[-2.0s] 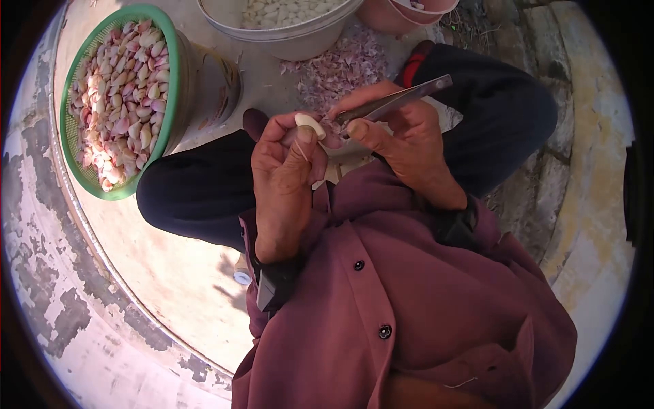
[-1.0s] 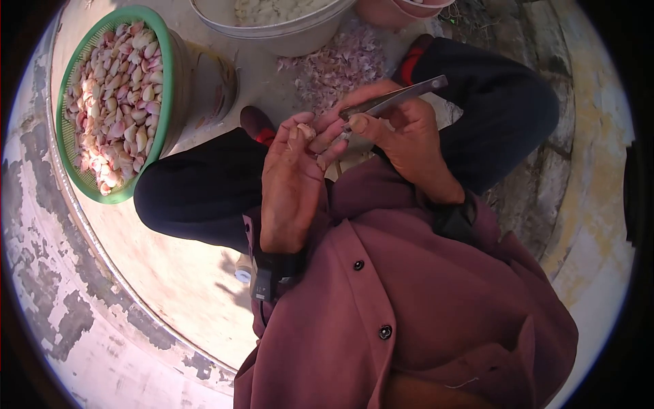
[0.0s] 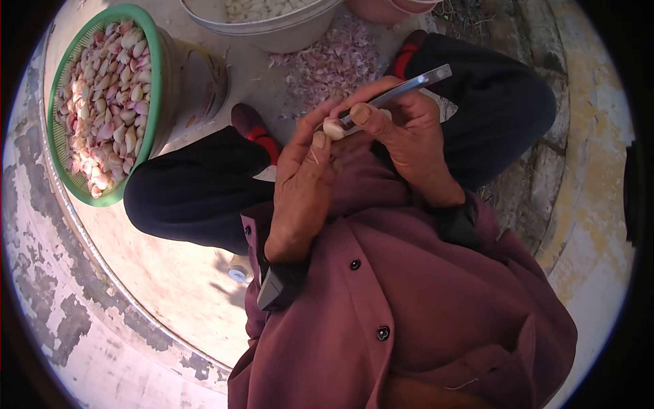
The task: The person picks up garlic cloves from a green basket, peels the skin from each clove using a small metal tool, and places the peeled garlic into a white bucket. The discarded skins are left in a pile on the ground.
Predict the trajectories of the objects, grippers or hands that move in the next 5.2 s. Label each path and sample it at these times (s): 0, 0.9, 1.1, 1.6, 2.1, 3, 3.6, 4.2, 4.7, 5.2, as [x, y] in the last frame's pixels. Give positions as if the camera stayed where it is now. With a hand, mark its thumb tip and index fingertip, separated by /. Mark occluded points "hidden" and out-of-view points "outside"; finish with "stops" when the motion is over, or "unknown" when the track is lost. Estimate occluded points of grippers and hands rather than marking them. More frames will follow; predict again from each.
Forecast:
metal peeling tweezers: [394, 94] [394, 118] [393, 108] [403, 101] [401, 103] [435, 75] [404, 101] [388, 152] [405, 87] [373, 85]
small garlic clove: [333, 129] [323, 123] [329, 129] [330, 125] [338, 131] [329, 124] [331, 122] [327, 115] [246, 15] hidden
left hand: [319, 129]/[337, 109] [318, 123]/[323, 115] [324, 125]/[329, 120] [330, 127]/[327, 117] [339, 134]/[333, 127] [331, 126]/[338, 110] [321, 122]/[327, 109] [315, 113]/[318, 110] [228, 15]/[234, 7] [105, 66]/[135, 32]
right hand: [360, 114]/[352, 109] [348, 141]/[346, 116] [353, 134]/[348, 117] [366, 121]/[362, 103] [370, 121]/[360, 116] [426, 81]/[406, 74] [366, 126]/[363, 102] [349, 168]/[348, 151] [374, 104]/[370, 93] [347, 104]/[345, 98]

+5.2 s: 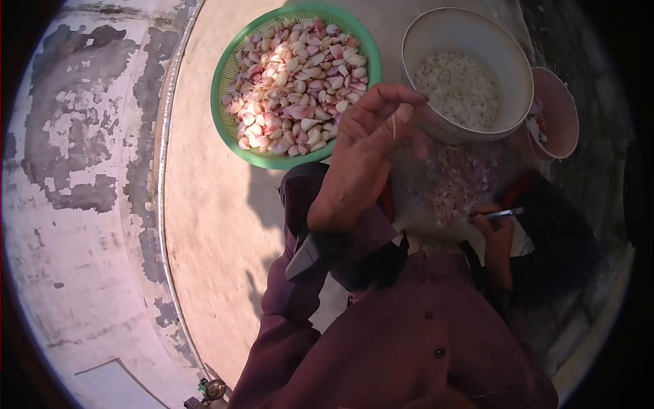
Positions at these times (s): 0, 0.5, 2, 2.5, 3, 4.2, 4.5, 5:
metal peeling tweezers: [498, 214] [488, 207] [491, 211] [527, 244] [522, 237] [524, 227] [525, 234] [523, 239]
handful of garlic cloves: hidden hidden [266, 91] [465, 221] [459, 230] [442, 221] [446, 221] [453, 234]
large garlic clove: hidden hidden hidden [486, 220] [476, 227] [460, 215] [465, 219] [475, 238]
left hand: [419, 117]/[437, 109] [289, 97]/[269, 71] [256, 71]/[262, 53] [486, 224]/[483, 215] [482, 240]/[478, 221] [465, 220]/[464, 214] [463, 216]/[465, 210] [476, 246]/[474, 234]
right hand: [476, 217]/[476, 212] [469, 212]/[469, 209] [471, 213]/[472, 206] [492, 244]/[504, 223] [501, 239]/[500, 224] [504, 225]/[500, 217] [502, 230]/[501, 220] [496, 245]/[497, 230]

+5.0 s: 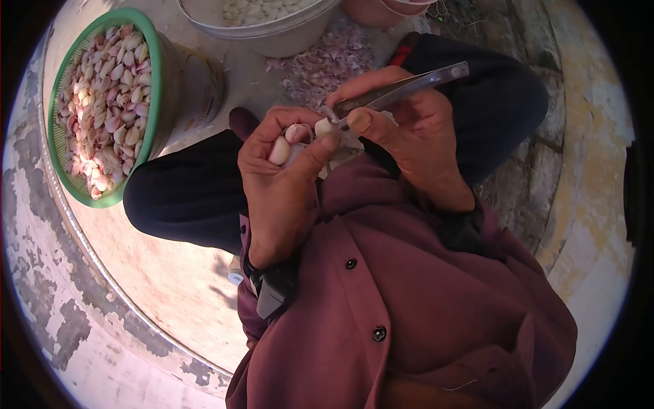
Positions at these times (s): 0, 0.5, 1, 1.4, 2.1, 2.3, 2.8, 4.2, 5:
metal peeling tweezers: [401, 90] [396, 93] [399, 89] [395, 96] [398, 97] [396, 96] [371, 93] [375, 124] [375, 120]
handful of garlic cloves: [288, 144] [296, 155] [238, 145] [274, 139] [277, 141] [281, 142] [280, 139] [304, 142] [298, 152]
large garlic clove: [325, 129] [327, 139] [269, 126] [314, 119] [320, 125] [321, 123] [287, 105] hidden hidden
left hand: [334, 138]/[320, 126] [332, 149]/[322, 138] [257, 129]/[252, 114] [299, 124]/[288, 118] [301, 132]/[299, 114] [301, 124]/[307, 109] [277, 98]/[295, 91] [286, 104]/[320, 112] [272, 114]/[314, 112]
right hand: [356, 120]/[350, 101] [352, 127]/[342, 113] [369, 107]/[358, 100] [353, 119]/[340, 96] [374, 110]/[354, 97] [366, 110]/[350, 103] [354, 105]/[338, 103] [329, 145]/[327, 121] [333, 150]/[321, 125]

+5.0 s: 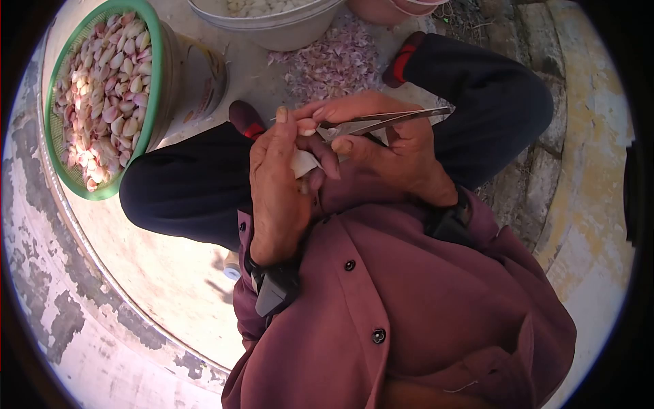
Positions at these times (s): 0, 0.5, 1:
metal peeling tweezers: [386, 120] [392, 119] [390, 101]
left hand: [278, 108]/[321, 109] [307, 107]/[334, 112] [315, 116]/[339, 112]
right hand: [342, 149]/[330, 122] [336, 156]/[332, 122] [346, 128]/[338, 114]

